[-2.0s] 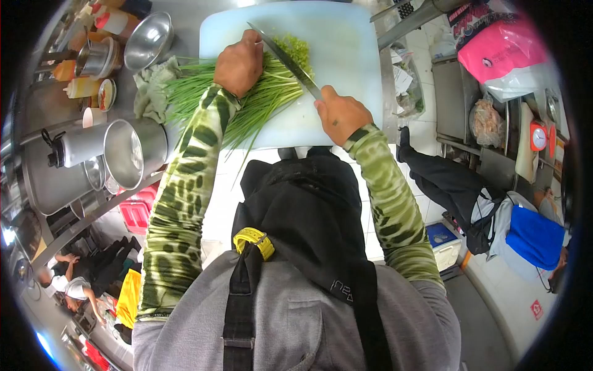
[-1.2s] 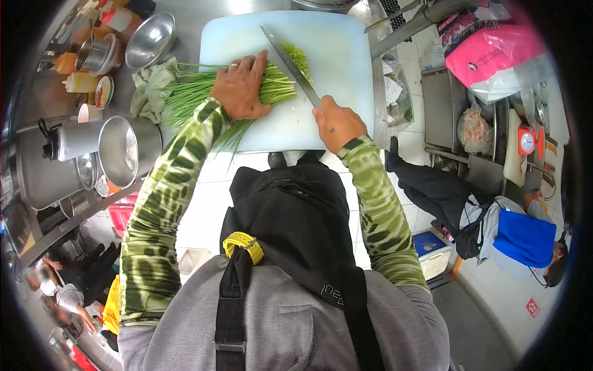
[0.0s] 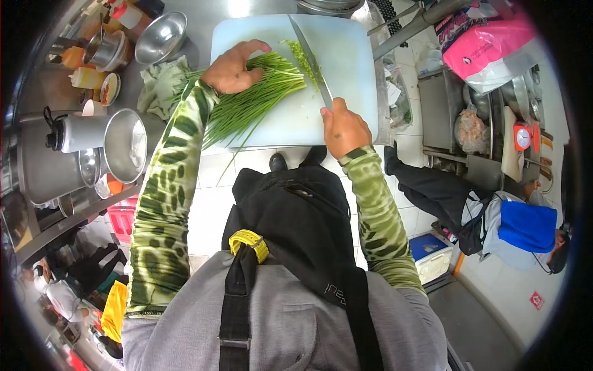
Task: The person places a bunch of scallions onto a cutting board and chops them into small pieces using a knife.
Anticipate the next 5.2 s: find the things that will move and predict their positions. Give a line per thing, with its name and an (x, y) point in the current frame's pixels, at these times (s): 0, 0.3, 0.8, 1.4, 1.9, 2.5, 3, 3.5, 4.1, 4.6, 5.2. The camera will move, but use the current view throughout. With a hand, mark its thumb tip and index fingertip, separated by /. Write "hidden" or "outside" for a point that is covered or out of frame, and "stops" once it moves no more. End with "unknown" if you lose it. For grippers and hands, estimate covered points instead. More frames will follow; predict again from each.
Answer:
kitchen knife with orange handle: (314, 67) (313, 65) (310, 66) (308, 83) (308, 86) (299, 75) (308, 87) (295, 70) (296, 75) (302, 80) (298, 69)
left hand: (261, 73)/(266, 49) (260, 71)/(265, 62) (271, 59)/(270, 53) (282, 63)/(279, 57) (282, 65)/(280, 58) (282, 63)/(280, 58) (281, 65)/(279, 57) (280, 66)/(278, 58) (280, 65)/(279, 55) stops
right hand: (324, 112)/(335, 113) (323, 109)/(334, 111) (322, 113)/(333, 114) (326, 130)/(339, 130) (326, 133)/(337, 133) (315, 114)/(324, 113) (329, 134)/(341, 136) (313, 110)/(321, 110) (315, 115)/(324, 117) (325, 126)/(337, 127) (316, 108)/(326, 109)

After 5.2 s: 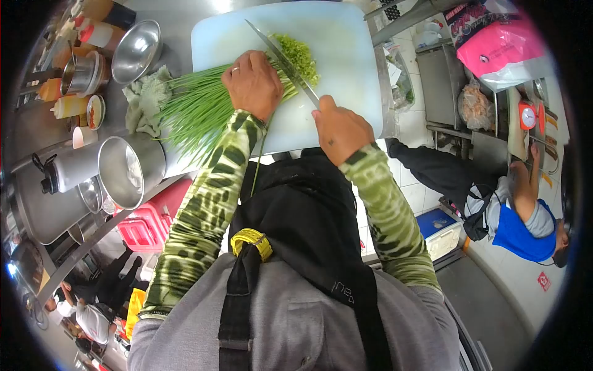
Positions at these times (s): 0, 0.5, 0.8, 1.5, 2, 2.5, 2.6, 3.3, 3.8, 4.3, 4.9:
bunch of green scallions: (223, 97) (224, 98) (224, 98) (231, 100) (231, 96) (238, 97) (238, 98) (244, 104) (245, 103) (236, 103) (236, 98)
left hand: (267, 65)/(263, 54) (269, 66)/(265, 56) (268, 61)/(264, 56) (283, 117)/(253, 45) (262, 105)/(252, 51) (272, 104)/(259, 49) (277, 108)/(260, 46) (264, 77)/(267, 69) (267, 69)/(264, 58) (273, 56)/(268, 55) (270, 56)/(265, 51)
right hand: (315, 113)/(326, 113) (316, 124)/(327, 123) (304, 109)/(314, 108) (304, 109)/(312, 107) (306, 111)/(315, 108) (315, 114)/(325, 112) stops

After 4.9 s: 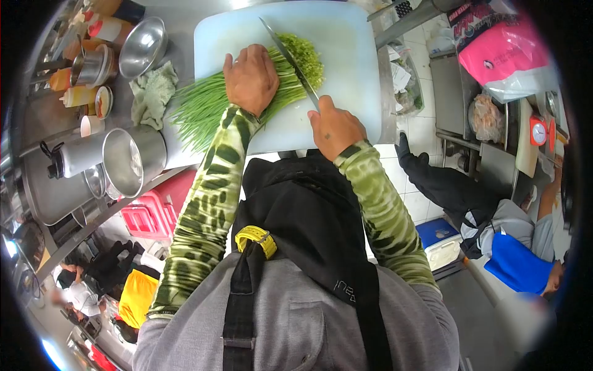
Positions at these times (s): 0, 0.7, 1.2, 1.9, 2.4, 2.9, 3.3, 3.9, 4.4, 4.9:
kitchen knife with orange handle: (296, 69) (299, 66) (292, 67) (297, 61) (285, 59) (293, 68) (292, 59) (287, 60) (278, 61) (292, 69)
right hand: (313, 114)/(324, 113) (323, 108)/(333, 109) (323, 113)/(335, 111) (328, 102)/(340, 102) (318, 97)/(323, 94) (329, 108)/(340, 106) (325, 99)/(337, 97) (319, 94)/(329, 92) (310, 92)/(320, 89) (329, 106)/(341, 103)

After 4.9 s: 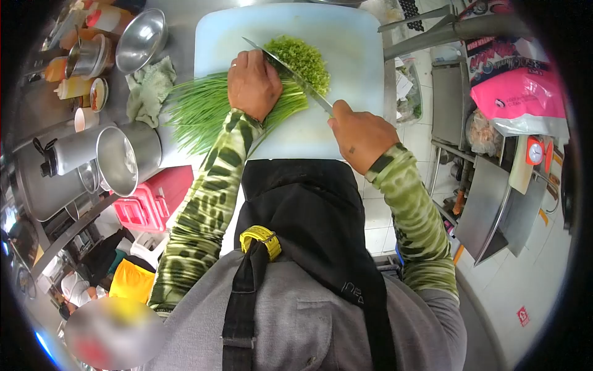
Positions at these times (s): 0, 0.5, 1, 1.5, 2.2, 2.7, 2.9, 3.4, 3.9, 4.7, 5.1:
kitchen knife with orange handle: (298, 81) (276, 63) (285, 65) (292, 73) (291, 71) (298, 76) (299, 75) (295, 71) (297, 72) (305, 68) (312, 68)
bunch of green scallions: (234, 104) (230, 103) (232, 95) (235, 94) (239, 95) (239, 95) (237, 94) (238, 86) stops
left hand: (265, 63)/(264, 61) (268, 62)/(266, 57) (264, 61)/(259, 58) (263, 65)/(259, 59) (256, 69)/(252, 61) (263, 67)/(255, 61) (280, 78)/(256, 57) (274, 99)/(257, 55) (277, 104)/(255, 50) (280, 115)/(257, 47) (280, 117)/(256, 48)
right hand: (333, 122)/(345, 120) (309, 101)/(317, 99) (318, 105)/(327, 101) (314, 122)/(325, 117) (307, 119)/(319, 118) (317, 122)/(327, 120) (317, 123)/(328, 122) (312, 120)/(317, 113) (314, 122)/(324, 119) (320, 125)/(331, 122) (331, 127)/(342, 110)

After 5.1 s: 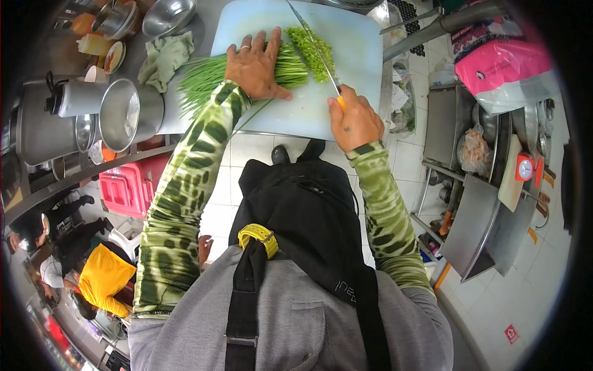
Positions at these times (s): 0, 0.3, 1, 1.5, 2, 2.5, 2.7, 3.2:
kitchen knife with orange handle: (321, 58) (318, 66) (321, 41) (273, 32) (273, 32) hidden hidden hidden
bunch of green scallions: (243, 74) (242, 75) (225, 64) (225, 64) (225, 64) (225, 64) hidden hidden
left hand: (286, 93)/(277, 28) (285, 94)/(276, 30) (183, 124)/(165, 114) (212, 192)/(206, 194) (219, 241)/(222, 243) (201, 227)/(206, 228) (195, 229)/(200, 230) (213, 208)/(219, 208)
right hand: (333, 101)/(344, 90) (326, 104)/(335, 92) (322, 79)/(329, 63) (251, 63)/(253, 49) (144, 201)/(138, 196) (100, 194)/(100, 190) (101, 189)/(102, 185) (127, 189)/(129, 186)

